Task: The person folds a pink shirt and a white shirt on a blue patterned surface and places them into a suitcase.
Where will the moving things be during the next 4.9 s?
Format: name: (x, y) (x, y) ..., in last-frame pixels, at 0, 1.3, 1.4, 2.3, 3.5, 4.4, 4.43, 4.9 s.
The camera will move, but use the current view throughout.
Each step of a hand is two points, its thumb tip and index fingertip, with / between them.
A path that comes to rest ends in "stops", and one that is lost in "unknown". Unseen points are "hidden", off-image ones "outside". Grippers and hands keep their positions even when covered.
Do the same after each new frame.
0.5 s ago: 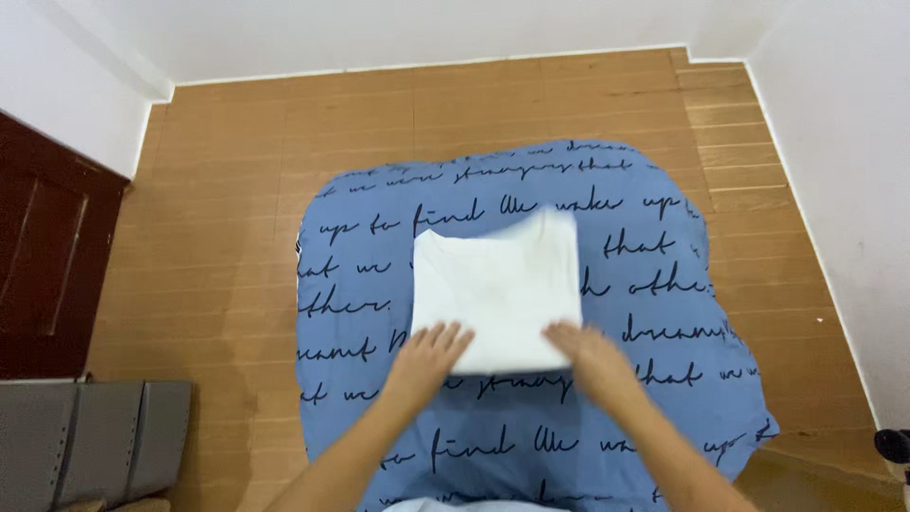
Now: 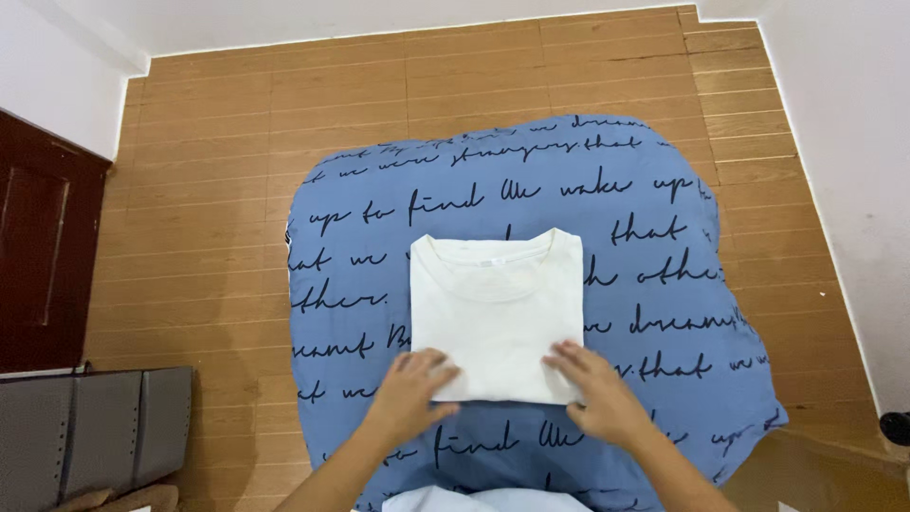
folded white shirt: (496, 320) (520, 310) (521, 314) (503, 313) (512, 348) (572, 424) (583, 434) outside
left hand: (447, 404)/(457, 362) (440, 368)/(427, 377) (441, 374)/(428, 380) (421, 380)/(413, 382) (443, 344)/(429, 334) (508, 379)/(509, 345) (521, 384)/(522, 349) outside/(805, 497)
right hand: (581, 400)/(552, 353) (453, 226)/(463, 219) (493, 224)/(500, 214) (587, 387)/(598, 393) (576, 333)/(581, 326) (655, 455)/(664, 436) (668, 469)/(675, 448) outside

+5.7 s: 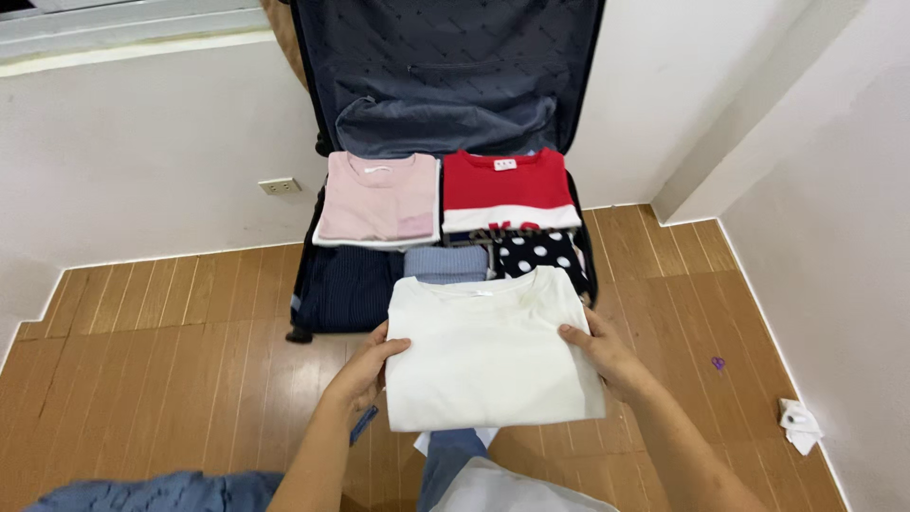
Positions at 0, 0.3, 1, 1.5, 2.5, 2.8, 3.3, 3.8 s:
folded white shirt: (492, 351) (409, 293) (383, 181) (542, 162) (527, 182) (515, 205) (478, 238) (415, 283)
left hand: (408, 343)/(403, 319) (355, 289)/(356, 275) (346, 197)/(347, 192) (485, 181)/(482, 175) (513, 233)/(502, 203) (500, 258)/(497, 228) (340, 343)/(337, 323) outside
right hand: (561, 330)/(562, 310) (486, 305)/(501, 280) (451, 211)/(468, 199) (612, 185)/(622, 172) (519, 240)/(520, 212) (502, 256)/(503, 231) (459, 275)/(465, 253) (250, 491)/(227, 480)

